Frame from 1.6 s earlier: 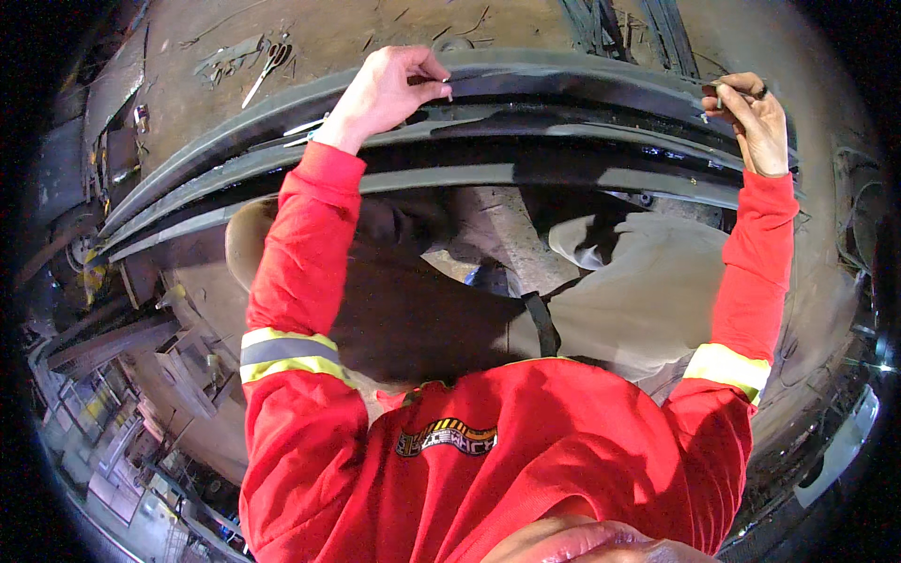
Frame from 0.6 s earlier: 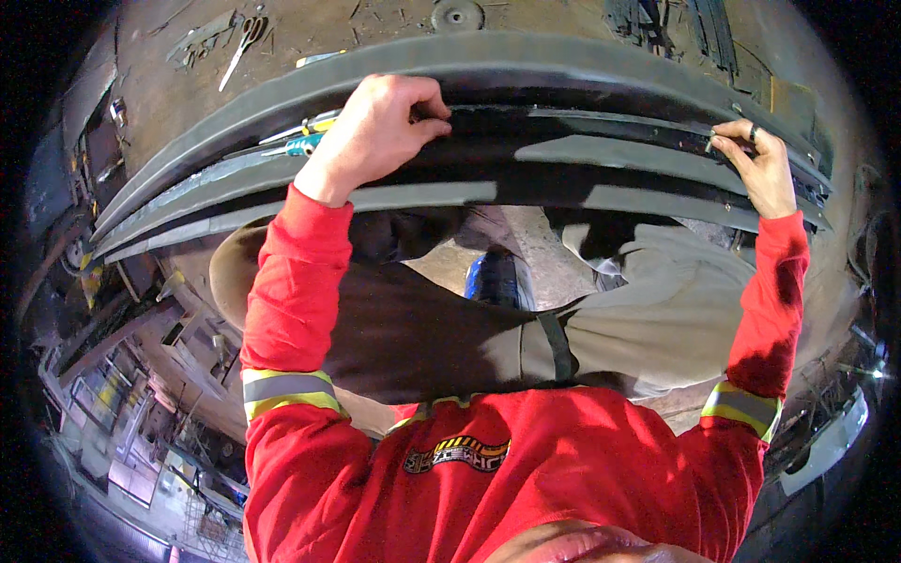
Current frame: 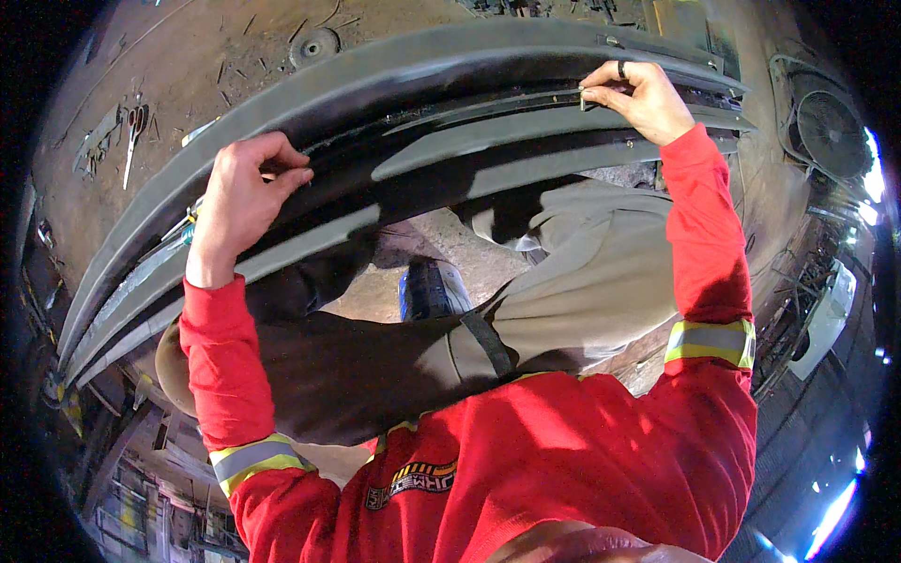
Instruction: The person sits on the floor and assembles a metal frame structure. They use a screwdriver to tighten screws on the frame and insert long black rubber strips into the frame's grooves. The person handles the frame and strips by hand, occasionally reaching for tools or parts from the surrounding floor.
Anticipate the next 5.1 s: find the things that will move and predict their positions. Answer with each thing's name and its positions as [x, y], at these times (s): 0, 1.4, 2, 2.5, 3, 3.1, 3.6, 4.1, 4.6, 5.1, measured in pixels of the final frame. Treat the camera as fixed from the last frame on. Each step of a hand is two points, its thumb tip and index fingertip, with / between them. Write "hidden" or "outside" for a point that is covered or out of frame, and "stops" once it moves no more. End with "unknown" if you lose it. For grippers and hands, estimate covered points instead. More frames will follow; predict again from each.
left hand: [302, 174]/[295, 164] [304, 173]/[303, 158] [293, 218]/[297, 172] [297, 196]/[297, 160] [305, 190]/[299, 157] [304, 191]/[298, 156] [293, 187]/[295, 152] [310, 179]/[300, 152] stops
right hand: [587, 91]/[586, 86] [594, 106]/[599, 101] [608, 129]/[594, 95] [596, 108]/[592, 82] [587, 109]/[588, 87] [585, 111]/[587, 87] [356, 159]/[332, 130] [347, 145]/[329, 135] [350, 148]/[337, 136] [344, 146]/[337, 137]

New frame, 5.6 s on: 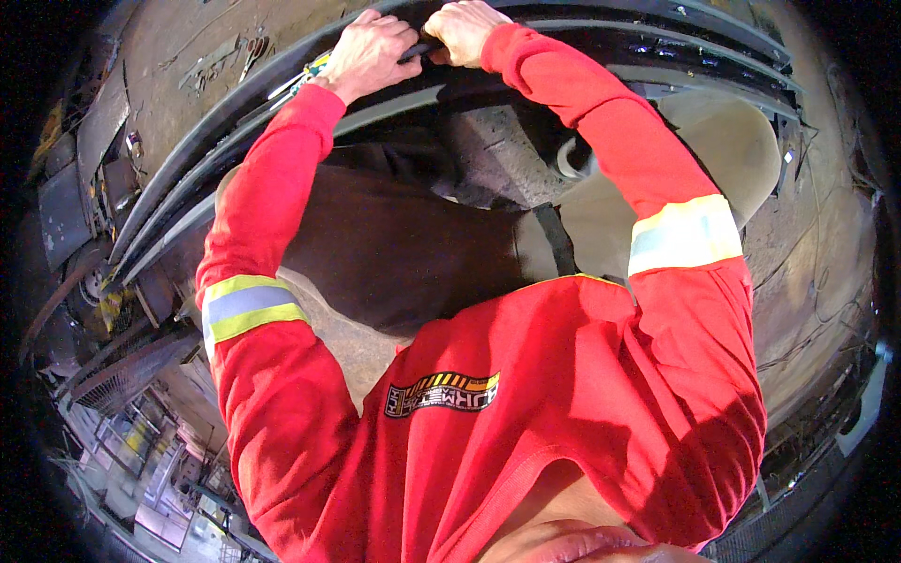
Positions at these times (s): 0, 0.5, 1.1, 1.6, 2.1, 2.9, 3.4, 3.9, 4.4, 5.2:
left hand: [414, 59]/[407, 42] [404, 61]/[409, 39] [403, 63]/[414, 43] [405, 61]/[406, 41] [401, 67]/[405, 49] [429, 52]/[436, 17] [312, 55]/[311, 44] [277, 86]/[282, 80] [291, 41]/[287, 33] [272, 70]/[281, 48]
right hand: [446, 49]/[439, 36] [445, 44]/[438, 36] [446, 53]/[439, 46] [655, 46]/[634, 21] [645, 48]/[637, 28] [648, 49]/[640, 31] [649, 49]/[623, 16] [661, 44]/[642, 25] [383, 49]/[391, 42] [345, 18]/[352, 21]

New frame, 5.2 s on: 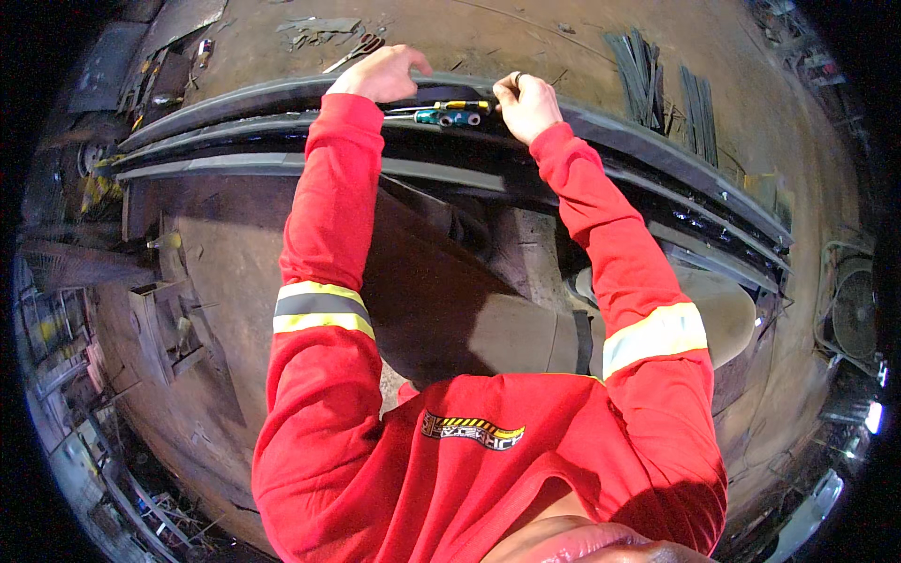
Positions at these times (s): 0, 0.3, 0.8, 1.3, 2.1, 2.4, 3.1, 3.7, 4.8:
long black rubber strip: [458, 79] [416, 56] [588, 77] [636, 216] [606, 203] [598, 203] [603, 199] [664, 212] [653, 201]
left hand: [410, 84]/[426, 71] [398, 79]/[397, 69] [439, 81]/[434, 78] [557, 215]/[553, 202] [517, 196]/[511, 190] [526, 197]/[519, 193] [526, 195]/[523, 190] [574, 204]/[576, 191] [580, 209]/[598, 189]
right hand: [497, 86]/[497, 90] [443, 34]/[451, 43] [726, 120]/[714, 123] [734, 233]/[725, 229] [660, 199]/[676, 204] [652, 199]/[666, 208] [659, 202]/[667, 206] [716, 231]/[728, 228] [664, 210]/[695, 218]

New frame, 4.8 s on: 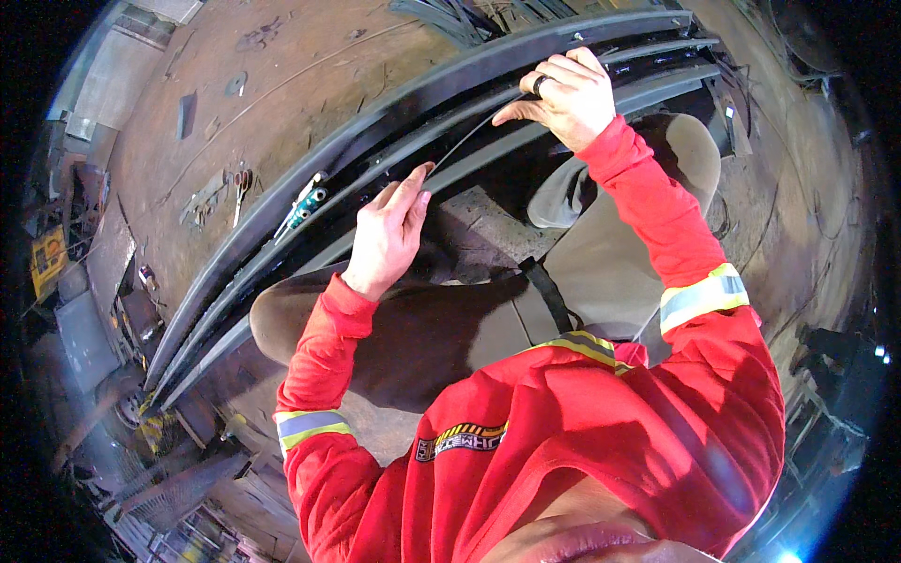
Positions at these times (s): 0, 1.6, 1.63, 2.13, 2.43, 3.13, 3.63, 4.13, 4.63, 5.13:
long black rubber strip: [481, 124] [501, 108] [501, 108] [455, 114] [431, 132] [433, 150] [435, 138] [458, 131] [469, 152] [468, 137]
left hand: [427, 194]/[427, 164] [490, 179]/[477, 141] [492, 182]/[477, 141] [453, 153]/[465, 120] [433, 143]/[438, 115] [430, 150]/[439, 130] [438, 157]/[445, 133] [442, 186]/[442, 167] [421, 192]/[421, 183] [420, 183]/[419, 174]
right hand: [505, 118]/[535, 95] [523, 96]/[534, 62] [523, 97]/[536, 64] [516, 30]/outside [453, 69]/[433, 72] [442, 83]/[427, 80] [443, 80]/[437, 80] [499, 66]/[500, 62] [517, 111]/[535, 105] [508, 106]/[529, 93]

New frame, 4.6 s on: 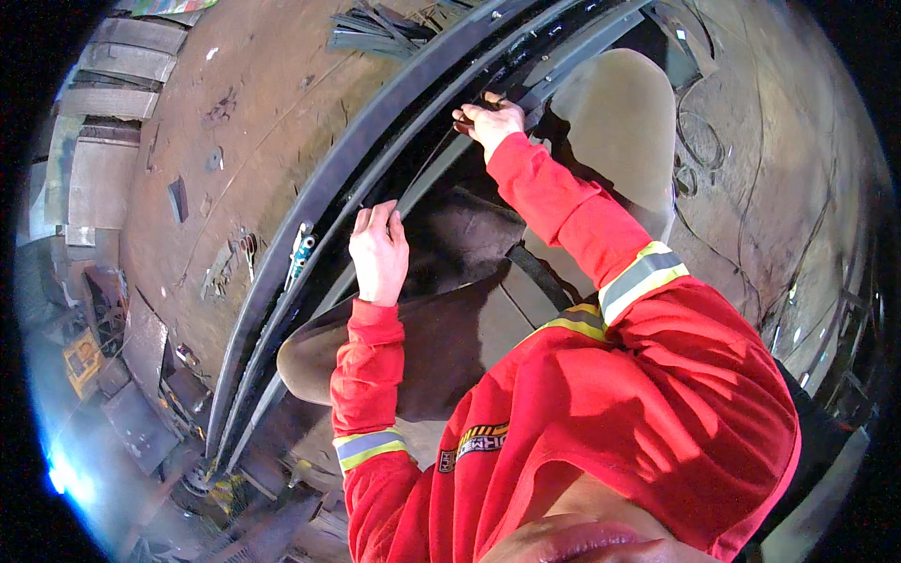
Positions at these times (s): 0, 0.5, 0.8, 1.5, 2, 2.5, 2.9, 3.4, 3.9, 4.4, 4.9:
long black rubber strip: [429, 162] [425, 148] [428, 146] [403, 173] [400, 170] hidden hidden hidden hidden hidden hidden
left hand: [394, 214]/[392, 205] [392, 205]/[389, 198] [394, 206]/[391, 198] [363, 223]/[356, 226] [362, 217]/[355, 220] [354, 214]/[344, 225] [354, 213]/[344, 193] [358, 210]/[347, 197] [363, 208]/[344, 205] [357, 208]/[345, 190] [386, 177]/[363, 150]
right hand: [464, 107]/[481, 95] [455, 105]/[474, 85] [456, 104]/[472, 86] [441, 117]/[467, 97] [444, 116]/[463, 102] [438, 116]/[452, 105] [430, 114]/[439, 106] [437, 117]/[436, 107] [435, 112]/[440, 109] [433, 113]/[440, 102] [427, 116]/[428, 114]

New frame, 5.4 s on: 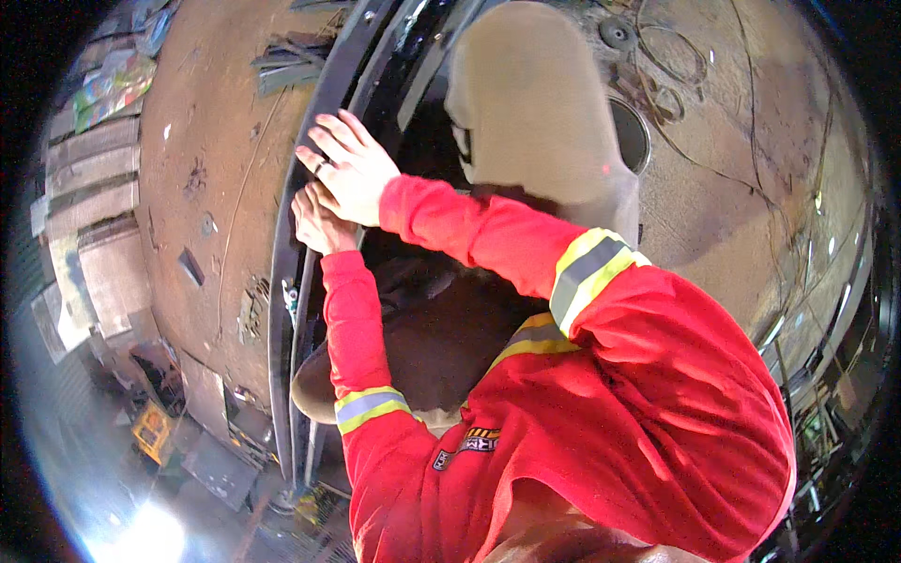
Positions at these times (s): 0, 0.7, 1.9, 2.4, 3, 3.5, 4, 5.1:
left hand: [333, 186]/[321, 191] [327, 174]/[290, 156] [337, 178]/[283, 169] stops
right hand: [318, 185]/[309, 147] [308, 165]/[315, 153] [588, 136]/[588, 133] [588, 144]/[591, 136] [589, 144]/[589, 132] [588, 141]/[592, 133] [592, 151]/[591, 138] [599, 156]/[602, 145]

